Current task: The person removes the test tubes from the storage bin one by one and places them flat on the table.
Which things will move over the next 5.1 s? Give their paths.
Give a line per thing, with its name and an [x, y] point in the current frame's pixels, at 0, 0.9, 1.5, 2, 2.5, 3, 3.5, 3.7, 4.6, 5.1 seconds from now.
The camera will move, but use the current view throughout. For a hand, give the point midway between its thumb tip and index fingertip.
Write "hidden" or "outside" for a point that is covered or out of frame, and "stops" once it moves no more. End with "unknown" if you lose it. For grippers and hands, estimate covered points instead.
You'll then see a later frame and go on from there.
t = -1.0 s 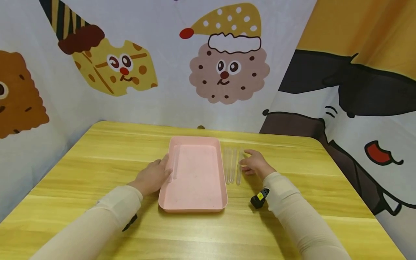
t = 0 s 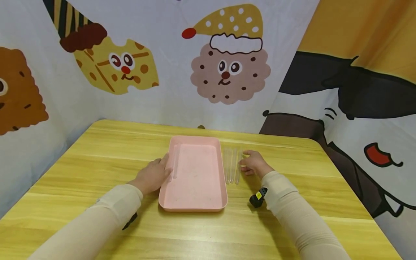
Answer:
right hand: [243, 158] [243, 157] [245, 150] [241, 144] [231, 137] [217, 135] [206, 135] [202, 135] [193, 141] [188, 144]

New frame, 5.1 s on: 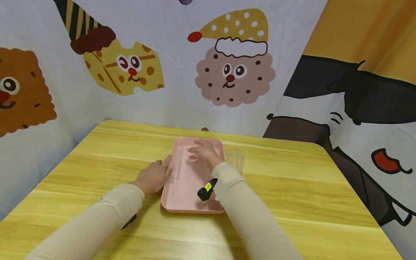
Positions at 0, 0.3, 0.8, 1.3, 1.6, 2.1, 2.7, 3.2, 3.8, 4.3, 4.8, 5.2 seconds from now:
clear test tube: [179, 162] [179, 162] [179, 162] [179, 162] [179, 162] [179, 162] [178, 164] [180, 163] [182, 163] [186, 157] [191, 153] [194, 150]
right hand: [191, 145] [189, 147] [186, 151] [184, 152] [184, 153] [183, 152] [182, 152] [183, 152] [185, 150] [190, 146] [194, 143] [197, 141]

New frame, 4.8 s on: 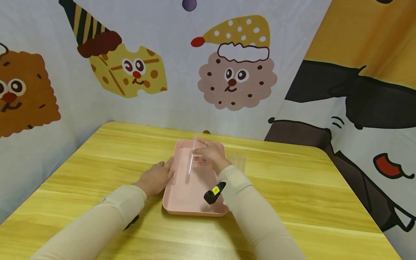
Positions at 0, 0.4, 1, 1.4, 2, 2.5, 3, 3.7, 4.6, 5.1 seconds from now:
clear test tube: [192, 155] [196, 152] [204, 149] [212, 148] [224, 147] [232, 151] [238, 154] [244, 158] [247, 166] [248, 169]
right hand: [195, 145] [199, 143] [207, 139] [215, 138] [228, 138] [237, 141] [243, 144] [249, 149] [253, 155] [253, 160]

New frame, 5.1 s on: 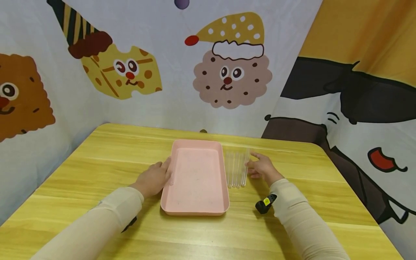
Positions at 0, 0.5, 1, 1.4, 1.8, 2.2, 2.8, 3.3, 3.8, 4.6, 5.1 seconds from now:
right hand: [250, 158] [251, 160] [250, 160] [250, 161] [250, 161] [251, 162] [251, 156] [250, 151] [241, 149] [224, 140] [212, 139]

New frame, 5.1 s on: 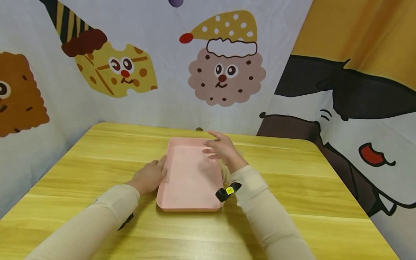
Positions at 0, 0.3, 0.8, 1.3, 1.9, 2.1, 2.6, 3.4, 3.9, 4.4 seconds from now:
right hand: [207, 136] [199, 137] [190, 140] [184, 144] [180, 149] [179, 151] [176, 154] [172, 154] stops

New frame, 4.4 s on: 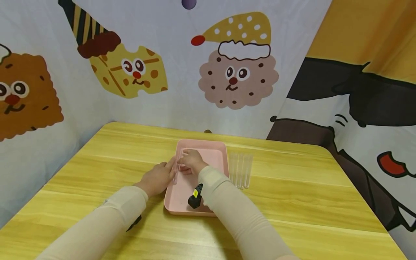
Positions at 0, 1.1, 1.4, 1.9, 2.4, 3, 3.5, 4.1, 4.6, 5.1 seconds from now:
clear test tube: [177, 168] [183, 168] [186, 167] [193, 155] [203, 152] [216, 150] [227, 148] [240, 152] [247, 155] [251, 158]
right hand: [181, 156] [187, 153] [190, 150] [196, 145] [205, 142] [220, 139] [232, 137] [245, 141] [252, 145] [257, 148]

